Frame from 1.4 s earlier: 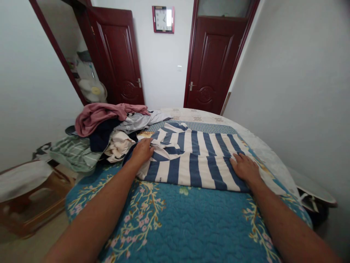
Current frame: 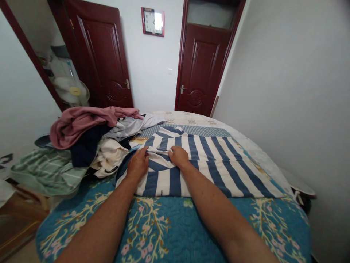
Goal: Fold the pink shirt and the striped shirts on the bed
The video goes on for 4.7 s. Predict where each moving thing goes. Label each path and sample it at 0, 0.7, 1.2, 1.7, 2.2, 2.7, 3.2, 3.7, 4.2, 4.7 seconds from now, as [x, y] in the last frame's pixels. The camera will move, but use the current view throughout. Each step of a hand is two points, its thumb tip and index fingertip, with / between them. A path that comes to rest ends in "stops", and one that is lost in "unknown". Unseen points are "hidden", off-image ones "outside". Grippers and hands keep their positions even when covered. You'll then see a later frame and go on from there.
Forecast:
left hand: [147, 155]/[149, 147] [147, 155]/[148, 148] [148, 159]/[154, 148] [155, 157]/[152, 151] [159, 160]/[157, 147] [154, 152]/[155, 145] [153, 162]/[155, 152] [149, 159]/[156, 148] [151, 168]/[159, 157] [151, 169]/[154, 163]
right hand: [168, 151]/[170, 150] [177, 146]/[177, 147] [179, 144]/[178, 145] [178, 143]/[176, 143] [180, 151]/[173, 142] [176, 149]/[172, 141] [178, 154]/[167, 151] [174, 150]/[166, 143] [182, 171]/[169, 162] [175, 178]/[165, 166]

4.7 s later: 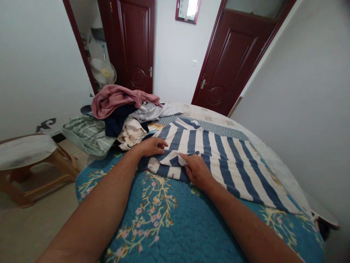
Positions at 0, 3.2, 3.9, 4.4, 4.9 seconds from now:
blue and white striped shirt: [205, 154] [210, 155] [209, 153] [210, 151] [206, 146]
right hand: [187, 166]/[178, 153] [192, 160]/[188, 161] [192, 161]/[189, 162] [191, 160]/[188, 160] [200, 157]/[197, 154]

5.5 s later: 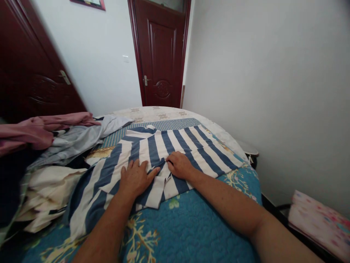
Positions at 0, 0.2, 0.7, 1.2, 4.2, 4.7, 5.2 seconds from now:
blue and white striped shirt: [165, 152] [165, 152] [165, 152] [165, 152] [175, 166] stops
left hand: [158, 168]/[149, 163] [162, 172]/[156, 161] [157, 169]/[151, 159] [146, 167]/[139, 162] [131, 139]/[130, 132] [140, 166]/[132, 160] [127, 173]/[123, 172]
right hand: [169, 163]/[167, 162] [168, 161]/[167, 161] [182, 160]/[179, 151] [208, 148]/[209, 142] unknown

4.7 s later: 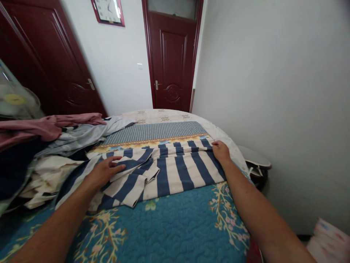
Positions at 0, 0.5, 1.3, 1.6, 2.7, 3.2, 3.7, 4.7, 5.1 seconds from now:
left hand: [127, 164]/[123, 158] [112, 170]/[110, 168] [114, 186]/[119, 181] [113, 186]/[113, 179] [109, 169]/[110, 162] [112, 178]/[117, 170] [108, 208]/[123, 191] [114, 159]/[112, 167] [122, 164]/[124, 155]
right hand: [215, 146]/[212, 144] [218, 147]/[215, 144] [203, 147]/[199, 144] [159, 161]/[157, 153] [152, 183]/[147, 182] [156, 182]/[152, 180] [157, 180]/[157, 179] [157, 169]/[157, 172] [158, 167]/[156, 161]

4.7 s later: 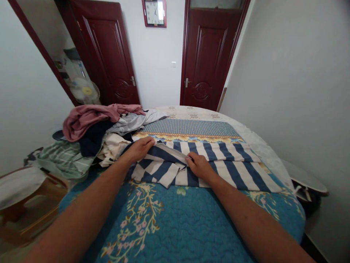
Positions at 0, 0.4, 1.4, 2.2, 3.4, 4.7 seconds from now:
left hand: [155, 143]/[152, 149] [158, 148]/[159, 141] [171, 157]/[166, 146] stops
right hand: [187, 160]/[187, 162] [188, 158]/[186, 152] [228, 146]/[232, 143] [261, 156]/[260, 156] [260, 158]/[263, 160] [242, 159]/[240, 159]

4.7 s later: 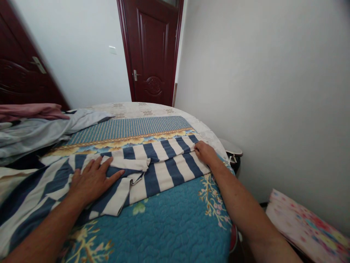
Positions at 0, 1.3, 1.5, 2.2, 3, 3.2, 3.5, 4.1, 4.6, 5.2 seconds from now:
blue and white striped shirt: [136, 171] [139, 170] [140, 170] [136, 171] [115, 183] [116, 182] [112, 184] stops
left hand: [123, 172]/[114, 158] [122, 170]/[112, 158] [122, 170]/[111, 159] [122, 171]/[112, 159] [123, 171]/[113, 159] [124, 171]/[113, 159] [122, 173]/[119, 156] [153, 194]/[159, 176] [155, 202]/[163, 186] [159, 193]/[163, 177]
right hand: [196, 150]/[195, 150] [204, 145]/[209, 148] [204, 145]/[207, 148] [203, 142]/[203, 143] [156, 159]/[157, 157] [153, 159]/[155, 157] [155, 157]/[153, 160] [155, 160]/[154, 151] [167, 148]/[169, 142] [183, 161]/[180, 153]

